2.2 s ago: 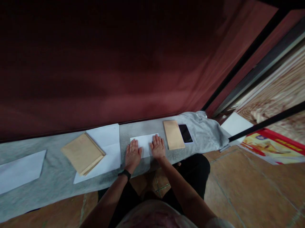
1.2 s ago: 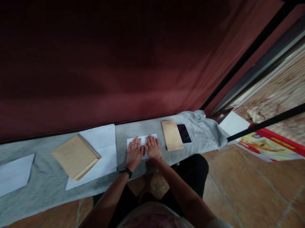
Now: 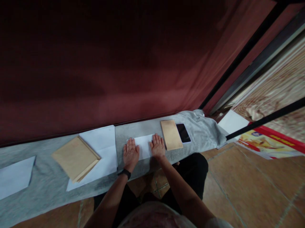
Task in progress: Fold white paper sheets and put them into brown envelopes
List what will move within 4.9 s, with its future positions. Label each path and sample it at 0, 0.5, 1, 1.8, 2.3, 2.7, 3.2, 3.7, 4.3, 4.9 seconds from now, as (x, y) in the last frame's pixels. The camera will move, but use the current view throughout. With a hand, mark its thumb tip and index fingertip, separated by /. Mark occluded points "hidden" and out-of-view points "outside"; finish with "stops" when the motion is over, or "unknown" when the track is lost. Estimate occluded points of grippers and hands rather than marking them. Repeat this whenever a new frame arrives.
left hand: (137, 147)/(133, 140) (136, 148)/(130, 141) (142, 152)/(138, 144) (141, 153)/(137, 144) (141, 152)/(136, 144) (148, 148)/(146, 140) (141, 147)/(139, 139) (141, 147)/(141, 140) (142, 148)/(140, 139) (141, 148)/(138, 140)
right hand: (151, 143)/(154, 136) (151, 143)/(154, 136) (151, 143)/(154, 136) (144, 148)/(145, 141) (150, 146)/(153, 138) (151, 146)/(153, 138) (150, 145)/(153, 138) (145, 145)/(146, 138) (152, 144)/(156, 137) (151, 151)/(153, 142)

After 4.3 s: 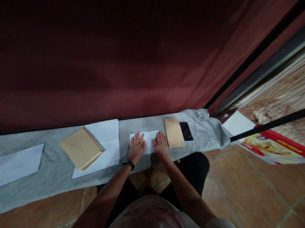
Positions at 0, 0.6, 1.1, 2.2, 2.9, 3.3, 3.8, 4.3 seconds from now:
left hand: (144, 143)/(143, 135) (143, 143)/(140, 135) (142, 151)/(140, 142) (150, 152)/(148, 142) (153, 140)/(154, 133) (152, 143)/(154, 136) (142, 150)/(142, 141) (143, 150)/(142, 141)
right hand: (154, 140)/(159, 133) (153, 147)/(155, 139) (152, 147)/(156, 138) (153, 147)/(156, 139) (152, 146)/(155, 139) (153, 147)/(155, 139) (148, 144)/(149, 136) (150, 140)/(154, 133)

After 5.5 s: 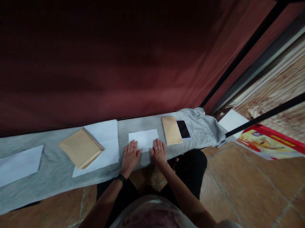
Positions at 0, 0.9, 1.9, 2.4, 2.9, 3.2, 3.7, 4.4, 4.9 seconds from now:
folded white paper sheet: (143, 141) (144, 141) (143, 141) (143, 140) (140, 134) (142, 144) (145, 145) stops
left hand: (139, 151)/(136, 142) (145, 158)/(144, 149) (144, 158)/(144, 149) (146, 154)/(145, 145) (136, 141)/(140, 141) (143, 152)/(144, 152) (147, 154)/(146, 147) (143, 156)/(140, 146) (138, 156)/(134, 147)
right hand: (151, 149)/(155, 141) (155, 148)/(157, 141) (159, 143)/(158, 141) (155, 141)/(155, 144) (155, 138)/(154, 138) (156, 144)/(155, 143) (159, 145)/(159, 139) (151, 152)/(153, 143) (154, 151)/(157, 142)

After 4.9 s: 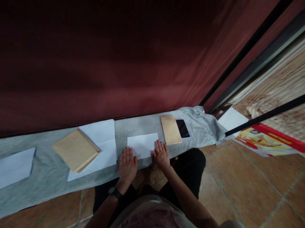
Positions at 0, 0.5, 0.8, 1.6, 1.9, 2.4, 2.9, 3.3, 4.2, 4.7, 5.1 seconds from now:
left hand: (137, 157)/(132, 148) (144, 147)/(142, 139) (141, 148)/(140, 139) (137, 146)/(133, 138) (137, 145)/(133, 138) (144, 145)/(142, 137) (140, 146)/(138, 138) (140, 146)/(139, 137) (146, 155)/(147, 146) (147, 160)/(148, 150) (148, 162)/(149, 151)
right hand: (153, 152)/(156, 142) (153, 152)/(156, 142) (145, 146)/(146, 138) (151, 143)/(154, 135) (150, 143)/(154, 135) (150, 143)/(154, 135) (144, 143)/(146, 136) (146, 144)/(148, 136) (151, 145)/(155, 137) (149, 156)/(149, 148) (153, 160)/(154, 149)

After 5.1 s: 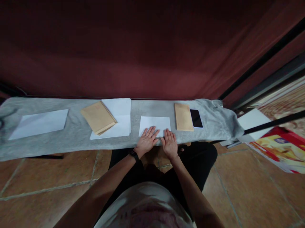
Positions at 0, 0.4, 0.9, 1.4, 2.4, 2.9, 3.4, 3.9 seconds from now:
left hand: (157, 140)/(159, 131) (157, 141)/(160, 132) (155, 139)/(156, 130) (152, 141)/(150, 130) (158, 137)/(158, 129) (154, 125)/(154, 119) (152, 125)/(152, 118) (146, 124)/(144, 117)
right hand: (162, 139)/(165, 130) (165, 139)/(168, 132) (158, 139)/(159, 130) (164, 138)/(166, 130) (160, 135)/(163, 127) (160, 134)/(163, 127) (157, 124)/(160, 118) (161, 124)/(165, 118)

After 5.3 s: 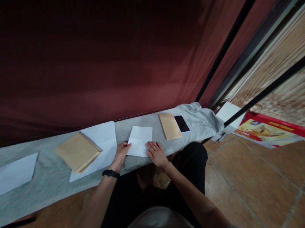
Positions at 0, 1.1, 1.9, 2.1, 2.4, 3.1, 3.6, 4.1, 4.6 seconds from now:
left hand: (133, 144)/(130, 146) (147, 149)/(146, 141) (147, 139)/(147, 133) (144, 137)/(144, 130) (142, 136)/(142, 129) (141, 134)/(139, 127) (147, 149)/(146, 140) (148, 157)/(151, 147) (149, 158)/(153, 149)
right hand: (147, 152)/(146, 145) (149, 146)/(148, 140) (149, 141)/(150, 134) (149, 141)/(150, 134) (149, 141)/(150, 133) (146, 138)/(148, 130) stops

